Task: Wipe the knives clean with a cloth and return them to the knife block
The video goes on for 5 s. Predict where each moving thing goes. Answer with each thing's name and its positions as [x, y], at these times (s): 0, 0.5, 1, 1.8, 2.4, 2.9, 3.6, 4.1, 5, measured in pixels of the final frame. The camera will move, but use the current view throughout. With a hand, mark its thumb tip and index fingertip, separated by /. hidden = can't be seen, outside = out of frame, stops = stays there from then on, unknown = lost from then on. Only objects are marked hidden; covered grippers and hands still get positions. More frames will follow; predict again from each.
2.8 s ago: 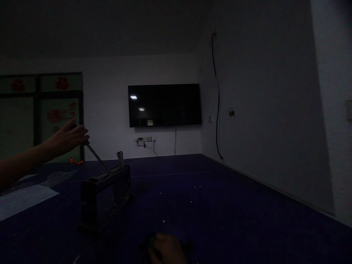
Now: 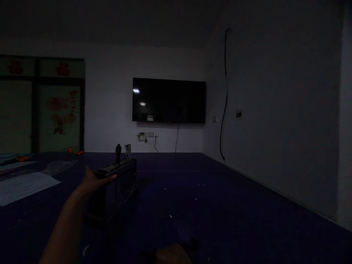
black-handled knife: [118, 158] [118, 158] [131, 157] [176, 158] [220, 153] [231, 159] stops
black knife block with clear sides: [113, 190] [113, 190] [125, 190] [179, 197] [223, 187] [237, 193] [235, 191] [236, 191] [240, 190]
dark gray and yellow cloth: hidden [167, 252] [173, 254] [173, 254] [173, 254] [173, 254] [173, 254] [173, 254] [166, 250]

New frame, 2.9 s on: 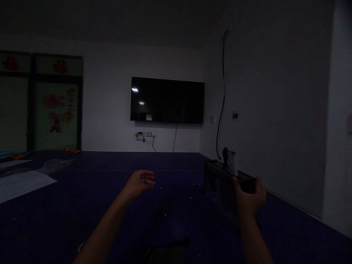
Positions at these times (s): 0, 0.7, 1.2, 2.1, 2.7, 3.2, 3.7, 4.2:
dark gray and yellow cloth: [166, 252] [166, 252] [166, 252] [159, 247] [208, 211] [252, 225] [238, 231] [236, 237]
left hand: [154, 188]/[154, 176] [152, 183]/[149, 173] [151, 181]/[148, 169] [144, 165]/[138, 176] [137, 168]/[140, 163] [140, 173]/[145, 166] [152, 176]/[146, 180] [162, 176]/[189, 182]
right hand: [233, 177]/[260, 177] [232, 176]/[258, 176] [229, 175]/[256, 175] outside/[145, 253] [211, 182]/[208, 177] [241, 190]/[238, 185] [226, 187]/[224, 184] [155, 201]/[151, 165]

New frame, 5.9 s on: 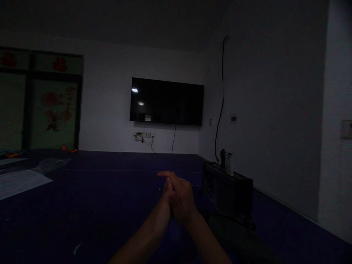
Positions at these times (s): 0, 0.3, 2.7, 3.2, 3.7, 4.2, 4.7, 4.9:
black-handled knife: [223, 161] [223, 161] [223, 161] [223, 161] [215, 156] [181, 147] [160, 151] [161, 151]
black knife block with clear sides: [227, 192] [227, 192] [227, 192] [227, 192] [218, 187] [174, 180] [153, 193] [152, 193]
left hand: [170, 178]/[182, 183] [175, 176]/[186, 193] [131, 166]/[128, 158] [128, 161]/[128, 158] [128, 161]/[128, 159] [136, 160]/[135, 156] [129, 163]/[132, 155] [132, 163]/[132, 156]

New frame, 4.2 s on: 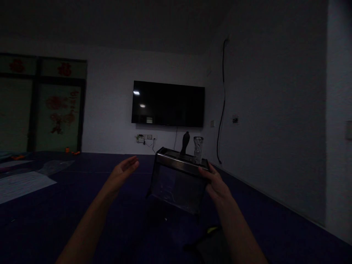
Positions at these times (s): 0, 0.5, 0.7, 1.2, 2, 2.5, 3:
black-handled knife: [184, 149] [163, 153] [164, 153] [144, 150] [121, 158] stops
black knife block with clear sides: [178, 181] [156, 194] [156, 194] [139, 186] [118, 190] stops
left hand: [140, 162]/[139, 158] [133, 165]/[135, 157] [135, 165]/[135, 158] [123, 164]/[118, 159] [113, 171]/[97, 172] [111, 172]/[94, 173] [112, 171]/[91, 167]
right hand: [198, 168]/[200, 160] [182, 175]/[182, 163] [183, 176]/[182, 164] [183, 170]/[186, 159] [192, 165]/[190, 163] [183, 188]/[181, 182] [227, 235]/[219, 225]

